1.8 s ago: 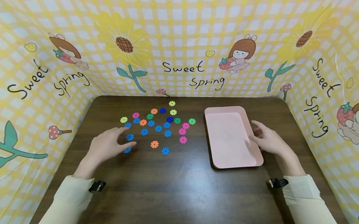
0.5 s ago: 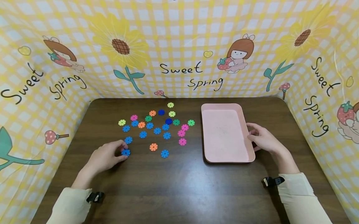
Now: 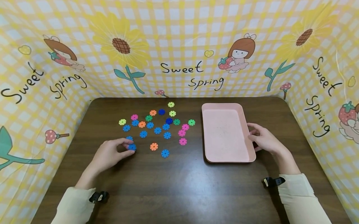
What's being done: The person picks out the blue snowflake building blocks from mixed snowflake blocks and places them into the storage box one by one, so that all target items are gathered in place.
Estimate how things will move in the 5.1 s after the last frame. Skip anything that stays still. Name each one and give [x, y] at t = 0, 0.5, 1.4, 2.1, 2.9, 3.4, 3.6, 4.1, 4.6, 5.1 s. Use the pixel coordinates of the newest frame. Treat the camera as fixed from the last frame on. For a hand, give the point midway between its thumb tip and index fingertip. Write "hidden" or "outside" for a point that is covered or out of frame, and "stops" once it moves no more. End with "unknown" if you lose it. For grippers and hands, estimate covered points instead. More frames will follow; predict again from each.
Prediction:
blue snowflake block: [132, 147] [155, 141] [210, 144] [216, 148] stops
left hand: [130, 147] [151, 141] [205, 144] [211, 147] [192, 143] [164, 147] [160, 151] [161, 154] [162, 153] [168, 151]

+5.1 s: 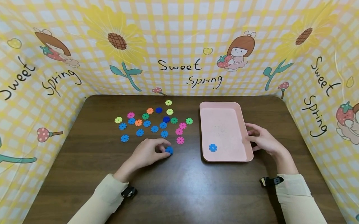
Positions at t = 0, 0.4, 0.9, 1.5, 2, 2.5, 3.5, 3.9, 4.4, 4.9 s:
blue snowflake block: [169, 150] [176, 147] [194, 137] [211, 136] [214, 139] stops
left hand: [165, 150] [171, 146] [190, 137] [207, 136] [208, 137] [204, 133] [163, 133] stops

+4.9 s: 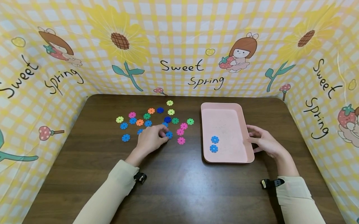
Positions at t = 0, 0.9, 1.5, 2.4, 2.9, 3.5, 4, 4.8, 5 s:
blue snowflake block: [169, 134] [191, 129] [213, 130] stops
left hand: [163, 134] [185, 128] [207, 129] [208, 128] [195, 125] [167, 125] [152, 127] stops

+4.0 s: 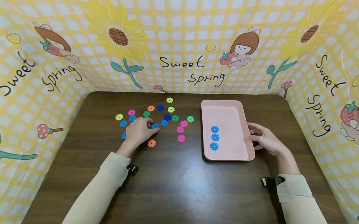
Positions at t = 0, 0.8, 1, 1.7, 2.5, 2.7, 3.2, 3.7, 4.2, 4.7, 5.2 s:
blue snowflake block: [156, 126] [157, 125] [157, 125] [168, 119] [211, 118] [214, 118] [214, 120] stops
left hand: [151, 125] [153, 125] [153, 125] [165, 119] [207, 118] [210, 118] [210, 120] [210, 119] [201, 117] [178, 118] [161, 121]

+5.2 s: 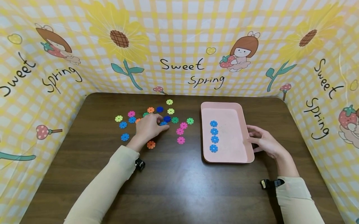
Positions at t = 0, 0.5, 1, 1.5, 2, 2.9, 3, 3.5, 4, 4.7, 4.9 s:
blue snowflake block: [163, 124] [164, 124] [165, 123] [168, 121] [187, 117] [213, 114] stops
left hand: [161, 123] [159, 125] [160, 124] [163, 122] [182, 117] [208, 114] [208, 115] [208, 114] [206, 115] [181, 122] [168, 125]

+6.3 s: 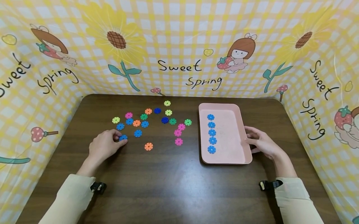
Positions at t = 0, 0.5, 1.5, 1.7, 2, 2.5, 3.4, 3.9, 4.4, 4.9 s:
blue snowflake block: [123, 138] [125, 137] [159, 130] [176, 130] [200, 134] [226, 147] [229, 149] stops
left hand: [120, 138] [121, 137] [155, 131] [172, 131] [196, 135] [221, 147] [221, 145] [202, 137] [168, 128] [136, 127]

